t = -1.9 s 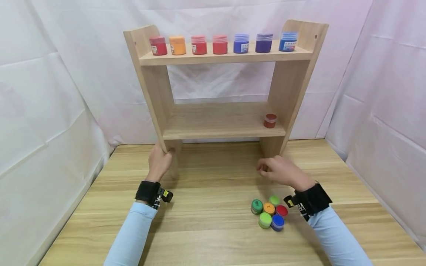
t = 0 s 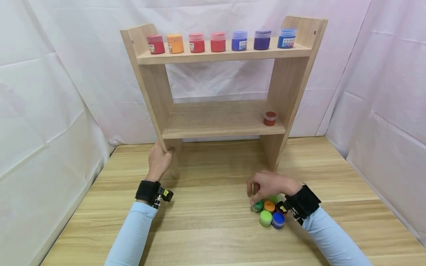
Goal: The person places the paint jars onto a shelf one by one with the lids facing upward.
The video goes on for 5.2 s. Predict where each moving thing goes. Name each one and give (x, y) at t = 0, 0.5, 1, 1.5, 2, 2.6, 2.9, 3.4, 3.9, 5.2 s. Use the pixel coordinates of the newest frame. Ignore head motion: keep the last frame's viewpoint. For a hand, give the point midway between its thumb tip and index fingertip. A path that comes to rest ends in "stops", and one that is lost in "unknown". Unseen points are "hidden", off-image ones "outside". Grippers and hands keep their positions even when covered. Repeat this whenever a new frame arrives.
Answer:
dark green paint jar: (257, 206) (258, 204) (257, 196) (260, 192) (258, 187) (256, 182) (253, 176) (253, 163) (260, 148) (255, 121)
right hand: (251, 201) (252, 202) (254, 198) (258, 196) (255, 191) (254, 184) (252, 178) (252, 165) (258, 151) (254, 121)

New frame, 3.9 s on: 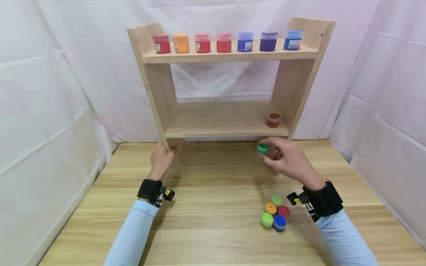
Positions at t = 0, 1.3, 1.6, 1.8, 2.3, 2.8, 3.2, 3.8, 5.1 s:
dark green paint jar: (263, 150) (259, 123) stops
right hand: (262, 152) (258, 123) stops

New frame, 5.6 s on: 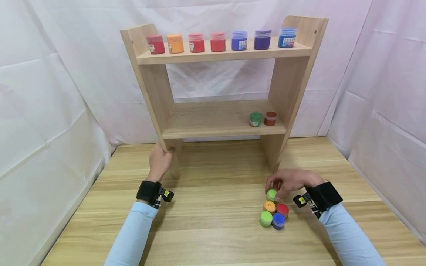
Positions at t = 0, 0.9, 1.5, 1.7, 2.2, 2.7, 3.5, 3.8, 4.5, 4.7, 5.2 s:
light green paint jar: (272, 195) (265, 187) (264, 186) (263, 185) (262, 183) (261, 177) (258, 156) (252, 144) (242, 126) (240, 124) (241, 122)
right hand: (272, 197) (265, 190) (264, 188) (263, 187) (261, 184) (261, 178) (258, 157) (253, 144) (241, 125) (239, 123) (240, 119)

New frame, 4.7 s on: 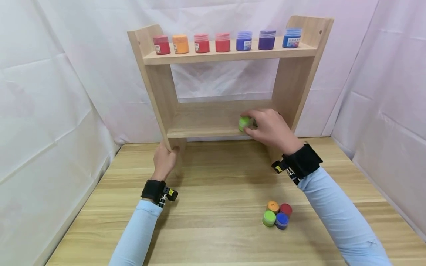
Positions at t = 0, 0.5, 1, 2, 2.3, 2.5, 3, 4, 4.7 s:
light green paint jar: (269, 218) (269, 218) (269, 218) (269, 218) (269, 218) (269, 218) (269, 218) (268, 218) (262, 205)
right hand: (243, 123) (244, 119) (244, 119) (261, 148) (266, 159) (267, 163) (266, 188) (267, 212) (261, 202)

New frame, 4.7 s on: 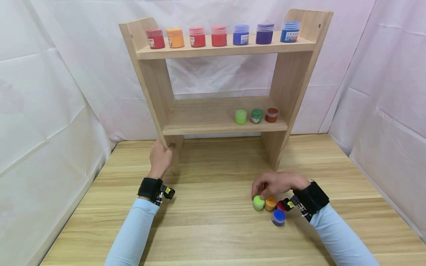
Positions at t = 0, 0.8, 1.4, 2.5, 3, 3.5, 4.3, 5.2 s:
light green paint jar: (259, 202) (258, 193) (264, 186) (263, 182) (260, 175) (253, 157) (230, 124) (226, 119)
right hand: (258, 200) (257, 197) (263, 190) (262, 186) (259, 175) (253, 158) (227, 123) (225, 118)

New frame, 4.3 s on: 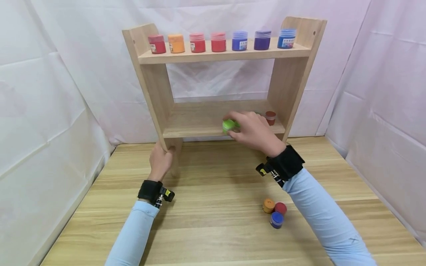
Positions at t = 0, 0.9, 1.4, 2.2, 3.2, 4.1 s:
right hand: (226, 126) (224, 121) (224, 120) (249, 146) (262, 189) (266, 203)

